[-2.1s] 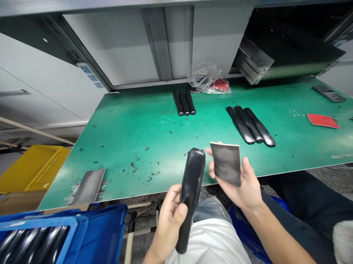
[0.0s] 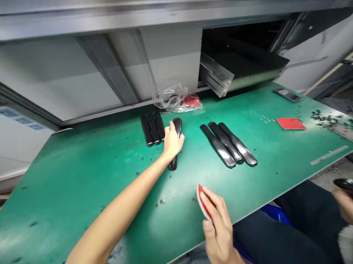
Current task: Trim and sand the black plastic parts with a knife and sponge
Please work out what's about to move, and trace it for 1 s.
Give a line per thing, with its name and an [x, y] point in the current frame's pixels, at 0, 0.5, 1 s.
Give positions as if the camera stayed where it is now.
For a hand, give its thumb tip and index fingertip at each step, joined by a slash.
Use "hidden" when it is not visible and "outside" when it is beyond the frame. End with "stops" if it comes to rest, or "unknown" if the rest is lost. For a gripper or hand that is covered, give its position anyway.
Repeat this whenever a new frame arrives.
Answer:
red and gray sanding sponge: [204, 203] [212, 209] [220, 213]
glossy black plastic shell: [175, 144] [190, 142] [190, 142]
glossy black plastic shell: [218, 145] [218, 145] [210, 149]
left hand: [178, 134]/[170, 122] [199, 136]/[203, 130] [227, 138]/[219, 132]
right hand: [206, 220]/[201, 195] [214, 230]/[206, 197] [225, 236]/[217, 202]

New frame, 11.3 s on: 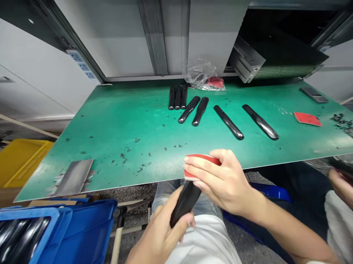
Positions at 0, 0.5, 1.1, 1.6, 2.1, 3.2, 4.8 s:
red and gray sanding sponge: [200, 166] [212, 173] [192, 160] [208, 170] [207, 169] [204, 185] hidden
glossy black plastic shell: [186, 203] [183, 189] [181, 189] [178, 193] [168, 199] [162, 162] [173, 165]
left hand: [189, 212]/[189, 187] [183, 208]/[185, 181] [184, 200]/[189, 189] [184, 206]/[183, 206] [156, 198]/[170, 217] [149, 145]/[156, 143] [177, 147]/[168, 140]
right hand: [197, 180]/[186, 169] [210, 198]/[208, 168] [192, 169]/[182, 156] [215, 168]/[196, 154] [209, 166]/[193, 152] [214, 212]/[199, 171] unknown

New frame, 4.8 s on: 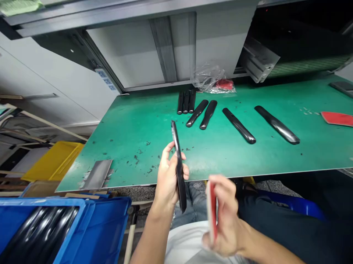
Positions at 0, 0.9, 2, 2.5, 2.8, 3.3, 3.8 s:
red and gray sanding sponge: hidden [244, 127] [182, 256] [175, 230] [203, 128] [221, 164] [214, 173]
glossy black plastic shell: [179, 166] [220, 122] [213, 118] stops
glossy black plastic shell: [239, 125] [239, 125] [184, 180] [181, 191] [193, 214] [194, 191] [199, 201]
left hand: [183, 149]/[175, 143] [225, 121]/[223, 112] [179, 161]/[190, 155] [178, 176]/[189, 178] [175, 200]/[189, 186] [193, 206]/[188, 179] [199, 212]/[201, 195]

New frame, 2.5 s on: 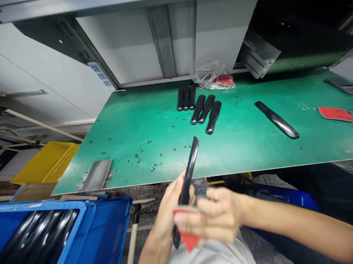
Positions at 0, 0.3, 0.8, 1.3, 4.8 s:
red and gray sanding sponge: [186, 227] [208, 122] [232, 158] [223, 167] [225, 142]
glossy black plastic shell: [186, 187] [201, 209] [200, 186] [206, 196] [110, 163]
left hand: [185, 172]/[195, 174] [185, 197]/[196, 181] [202, 201]/[195, 175] [207, 207]/[209, 190] [113, 165]/[123, 152]
right hand: [197, 161]/[190, 148] [212, 135]/[201, 128] [247, 171]/[221, 148] [217, 180]/[208, 187] [228, 151]/[223, 138]

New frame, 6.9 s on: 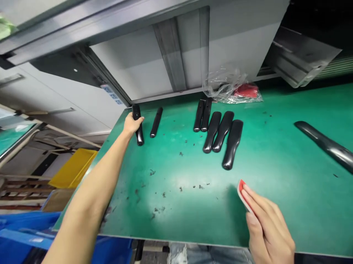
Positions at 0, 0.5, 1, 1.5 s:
red and gray sanding sponge: [245, 197] [248, 202] outside hidden
glossy black plastic shell: hidden [144, 123] [180, 200] [171, 186]
right hand: [247, 213]/[242, 194] [245, 209]/[244, 190] outside/[243, 231] unknown

